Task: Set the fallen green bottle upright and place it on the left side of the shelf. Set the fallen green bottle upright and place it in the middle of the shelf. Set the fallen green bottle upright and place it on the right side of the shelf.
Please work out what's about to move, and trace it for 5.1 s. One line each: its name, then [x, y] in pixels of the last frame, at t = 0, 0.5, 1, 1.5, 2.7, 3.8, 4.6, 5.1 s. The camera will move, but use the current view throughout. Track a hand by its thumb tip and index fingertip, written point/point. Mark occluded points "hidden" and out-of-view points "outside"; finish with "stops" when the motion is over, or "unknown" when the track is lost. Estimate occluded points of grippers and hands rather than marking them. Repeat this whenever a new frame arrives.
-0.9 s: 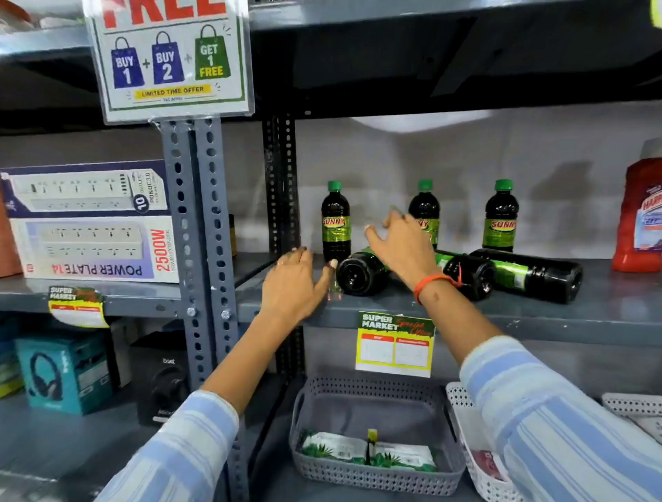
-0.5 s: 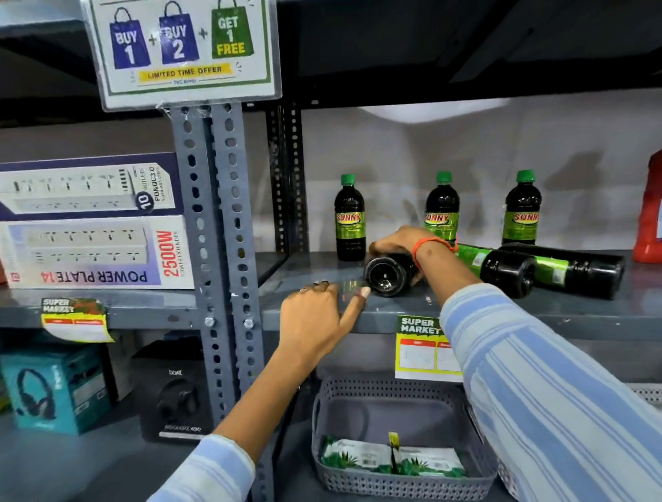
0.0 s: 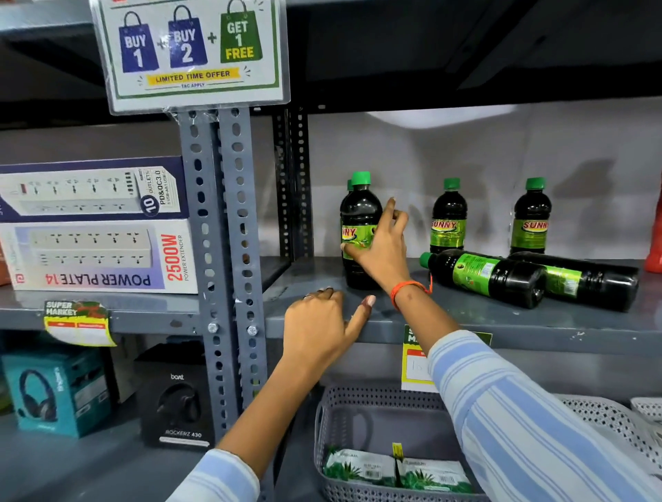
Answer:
dark Sunny bottle with green cap and label: [484, 276] [484, 276] [484, 276] [484, 276] [474, 235] [496, 244] [503, 245] [503, 245]
dark Sunny bottle with green cap and label: [574, 281] [574, 281] [574, 281] [574, 281] [574, 281] [574, 281] [574, 272] [574, 238]
left hand: [371, 298]/[338, 315] [355, 300]/[324, 320] [353, 304]/[318, 314] [381, 308]/[339, 255] [467, 307]/[424, 318] [463, 307]/[421, 295] [592, 319]/[542, 325] [601, 316]/[549, 321]
right hand: [343, 245]/[391, 202] [342, 266]/[377, 235] [339, 276]/[357, 256] [380, 245]/[395, 233] [450, 270]/[474, 256] [475, 291]/[476, 270] [553, 276]/[576, 262] [552, 250]/[558, 249]

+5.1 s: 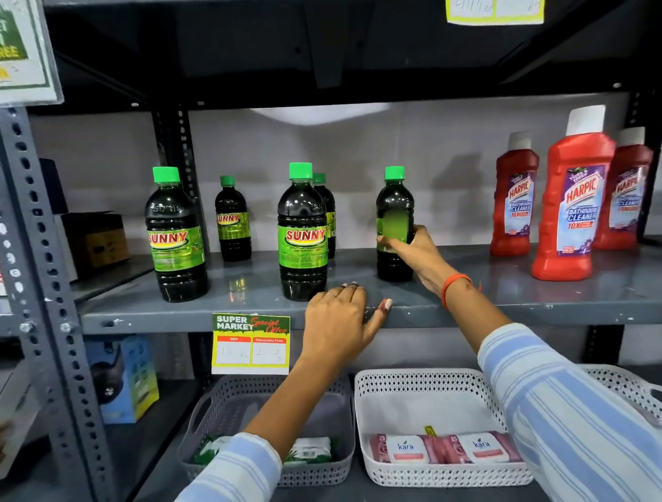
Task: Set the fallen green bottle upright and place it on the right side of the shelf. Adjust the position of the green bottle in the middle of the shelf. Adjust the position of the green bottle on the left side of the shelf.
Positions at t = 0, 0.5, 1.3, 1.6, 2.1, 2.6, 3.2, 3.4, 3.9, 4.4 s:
dark Sunny bottle with green cap and label: [395, 228] [401, 227] [401, 228] [404, 232] [411, 233] [418, 233] stops
left hand: [382, 296]/[357, 303] [381, 296]/[355, 303] [383, 297]/[357, 303] [381, 297]/[355, 305] [420, 283]/[411, 264] [429, 283]/[418, 263] [359, 254]/[312, 214] [311, 263]/[281, 243] [309, 271]/[312, 261] [293, 270]/[269, 234]
right hand: [372, 239]/[394, 237] [374, 248]/[407, 239] [379, 257]/[398, 247] [388, 266]/[390, 258] [443, 222]/[407, 242] [445, 225]/[409, 234] [418, 228]/[427, 204] [322, 232]/[322, 234] [318, 240]/[317, 247] [330, 240]/[335, 237]

